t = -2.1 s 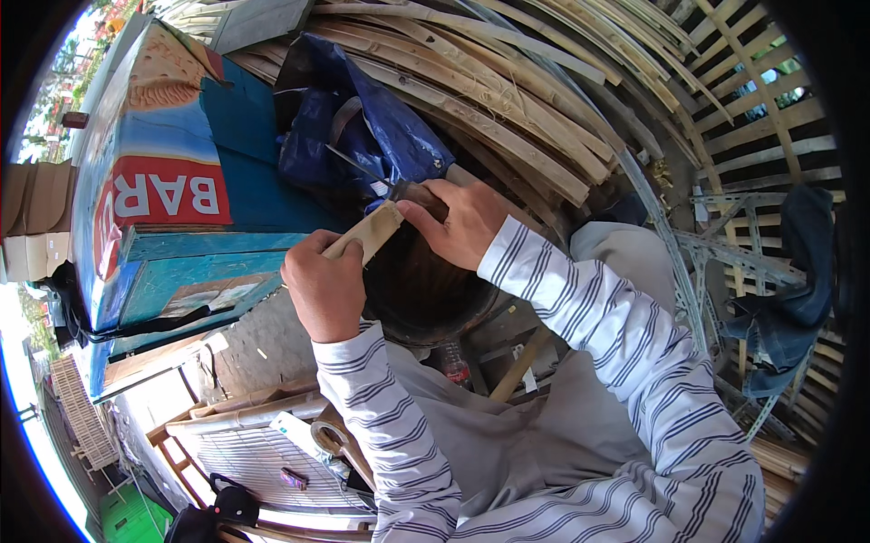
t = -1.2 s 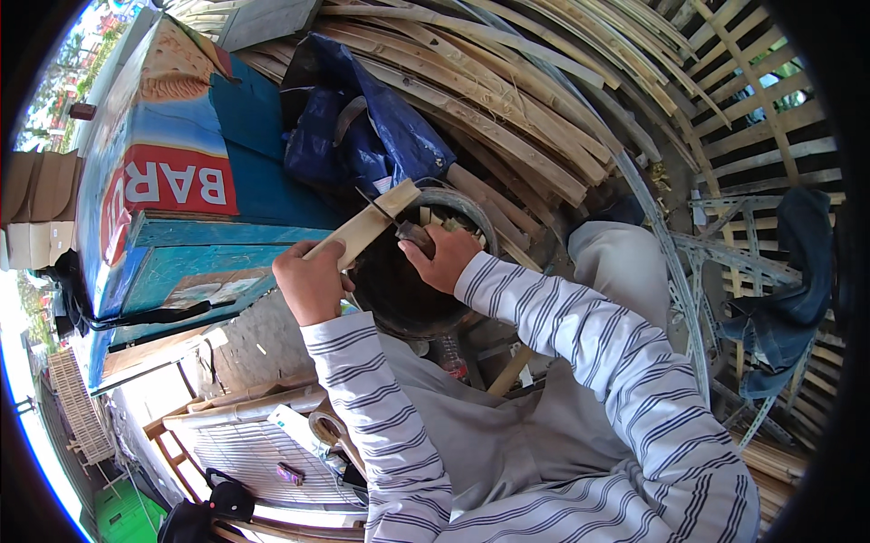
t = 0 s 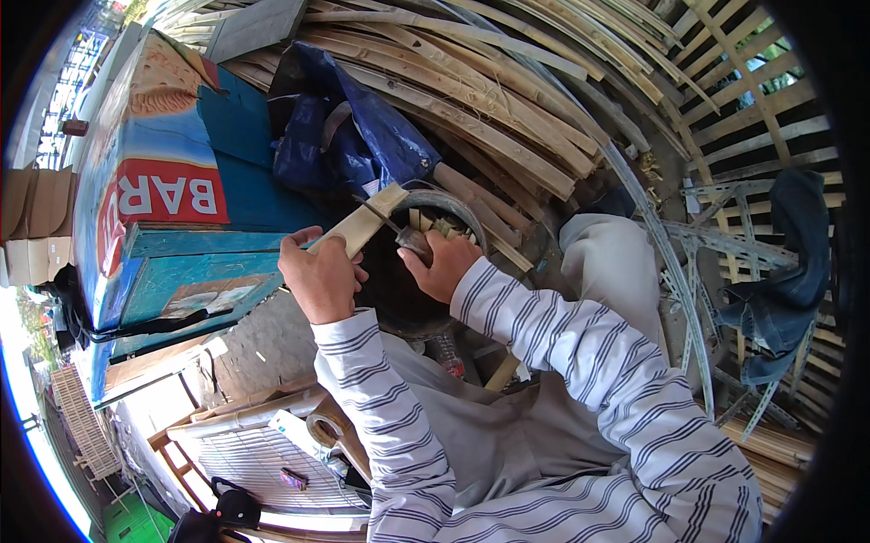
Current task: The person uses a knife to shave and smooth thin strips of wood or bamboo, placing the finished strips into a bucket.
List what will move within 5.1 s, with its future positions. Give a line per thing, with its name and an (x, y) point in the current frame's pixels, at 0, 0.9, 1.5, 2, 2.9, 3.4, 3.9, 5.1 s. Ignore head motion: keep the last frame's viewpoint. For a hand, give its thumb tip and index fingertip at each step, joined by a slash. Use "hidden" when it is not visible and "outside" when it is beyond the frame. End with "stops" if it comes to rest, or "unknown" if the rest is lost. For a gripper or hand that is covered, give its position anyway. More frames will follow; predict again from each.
curved knife with wooden handle: (397, 229) (459, 160) (436, 192) (416, 182) (453, 131) (417, 211) (462, 130) (455, 176)
short flat bamboo strip: (357, 228) (375, 184) (407, 233) (406, 237) (434, 185) (425, 264) (356, 243) (354, 220)
left hand: (336, 239)/(321, 230) (389, 258)/(378, 243) (355, 232)/(355, 217) (366, 217)/(360, 232) (477, 320)/(456, 300) (300, 259)/(318, 222) (273, 237)/(300, 267) (304, 199)/(311, 213)
right hand: (406, 253)/(434, 249) (425, 215)/(441, 206) (425, 258)/(430, 224) (412, 241)/(417, 217) (446, 197)/(462, 175) (450, 267)/(447, 213) (447, 183)/(465, 185) (456, 211)/(467, 206)

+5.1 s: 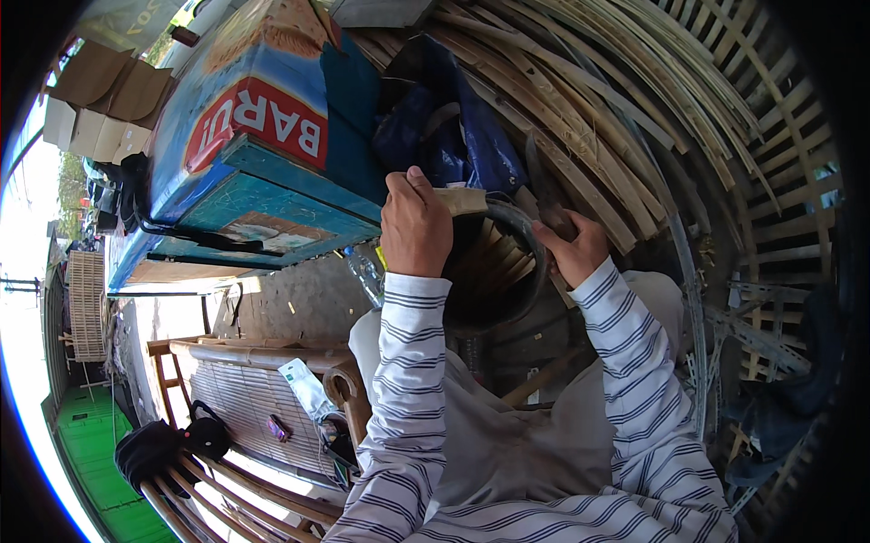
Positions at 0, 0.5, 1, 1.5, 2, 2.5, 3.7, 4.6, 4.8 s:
curved knife with wooden handle: (544, 197) (571, 184) (493, 227) (469, 240) (472, 227) (461, 237) (465, 233) (459, 236) (456, 232)
left hand: (417, 168)/(413, 184) (430, 193)/(415, 197) (426, 211)/(410, 217) (422, 199)/(406, 209) (434, 196)/(422, 200) (418, 199)/(404, 200) (413, 199)/(401, 202) (403, 207)/(392, 208) (402, 205)/(393, 206)
right hand: (537, 226)/(545, 227) (565, 204)/(574, 210) (494, 256)/(511, 244) (477, 260)/(493, 252) (480, 248)/(495, 240) (471, 262)/(486, 253) (476, 255)/(488, 252) (470, 256)/(487, 258) (468, 255)/(484, 255)

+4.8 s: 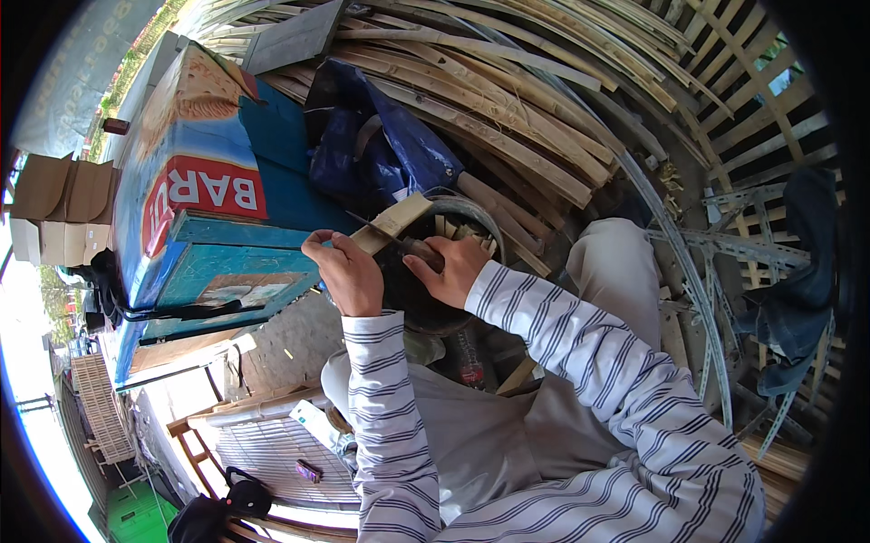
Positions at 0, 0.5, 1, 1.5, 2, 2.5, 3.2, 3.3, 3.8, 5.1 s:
short flat bamboo strip: (381, 229) (384, 226) (388, 227) (386, 232) (383, 234) (389, 231) (384, 236) (399, 226) (386, 232) (383, 234)
left hand: (336, 234)/(330, 236) (339, 223)/(331, 233) (345, 231)/(337, 242) (353, 229)/(343, 238) (346, 236)/(335, 242) (352, 237)/(339, 243) (360, 236)/(345, 244) (367, 228)/(353, 237) (341, 240)/(331, 248) (346, 236)/(334, 245)

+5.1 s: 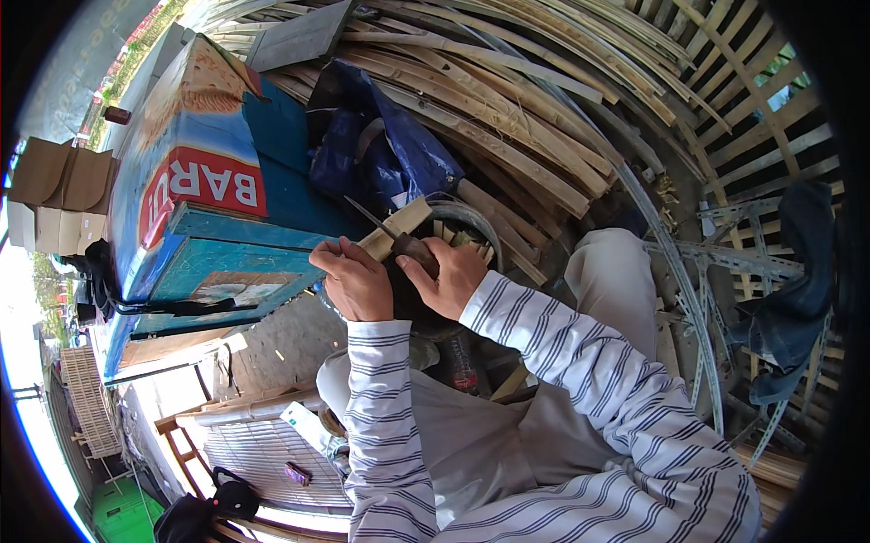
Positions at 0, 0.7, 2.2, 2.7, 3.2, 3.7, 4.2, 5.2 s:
curved knife with wooden handle: (396, 238) (412, 243) (447, 205) (424, 230) (416, 230) (399, 232) (448, 225) (425, 232)
short flat bamboo strip: (385, 236) (394, 230) (390, 221) (397, 224) (396, 220) (392, 234) (398, 228) (405, 226)
left hand: (347, 237)/(335, 245) (352, 234)/(340, 243) (342, 212)/(348, 226) (375, 231)/(364, 234) (374, 219)/(358, 228) (373, 238)/(361, 244) (382, 237)/(367, 240) (394, 244)/(377, 244)
right hand: (407, 262)/(430, 252) (412, 269)/(438, 262) (460, 215)/(475, 202) (441, 258)/(452, 228) (429, 255)/(443, 242) (422, 258)/(431, 234) (446, 240)/(462, 230) (445, 254)/(460, 230)

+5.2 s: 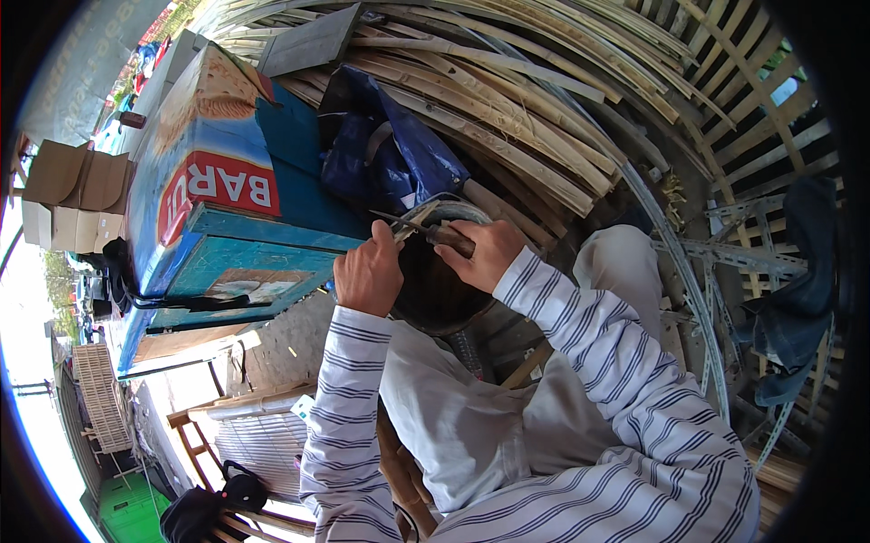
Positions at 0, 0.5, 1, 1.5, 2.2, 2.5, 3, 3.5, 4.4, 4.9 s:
curved knife with wooden handle: (426, 231) (439, 216) (427, 234) (431, 229) (404, 251) (413, 244) (429, 232) (403, 247) (494, 137) (492, 138)
short flat bamboo strip: (406, 225) (394, 224) (395, 215) (393, 222) (384, 228) (393, 225) (394, 223) (407, 222) (385, 289) hidden
left hand: (397, 242)/(381, 242) (376, 232)/(362, 231) (360, 216)/(348, 216) (359, 227)/(348, 227) (343, 239)/(333, 242) (353, 233)/(343, 237) (359, 227)/(348, 229) (377, 239)/(381, 236) (351, 289)/(359, 299) (406, 247)/(394, 256)
right hand: (444, 252)/(460, 229) (449, 230)/(464, 226) (434, 252)/(444, 243) (434, 249)/(446, 241) (415, 275)/(428, 264) (420, 270)/(435, 261) (434, 256)/(450, 252) (423, 267)/(437, 259) (498, 156)/(502, 184) (500, 154)/(502, 180)

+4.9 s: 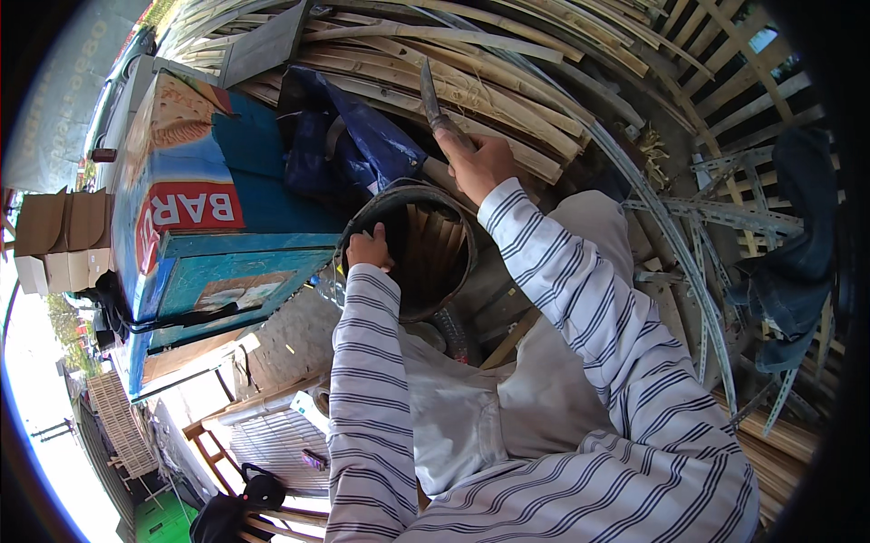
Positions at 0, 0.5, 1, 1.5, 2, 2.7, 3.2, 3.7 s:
curved knife with wooden handle: (436, 118) (442, 137) (408, 265) (402, 292) (408, 303) (401, 313) (399, 320) (406, 311)
left hand: (377, 234)/(368, 244) (377, 289)/(399, 298) (423, 268)/(441, 279) (401, 274)/(405, 279) (413, 288)/(418, 296) (405, 297)/(408, 306) (401, 303)/(406, 309) (412, 296)/(415, 307)
right hand: (446, 134)/(454, 159) (441, 167)/(454, 181) (419, 299)/(425, 272) (646, 297)/(646, 306) (604, 389)/(597, 396) (621, 376)/(614, 382) (624, 368)/(618, 374) (632, 365)/(628, 372)

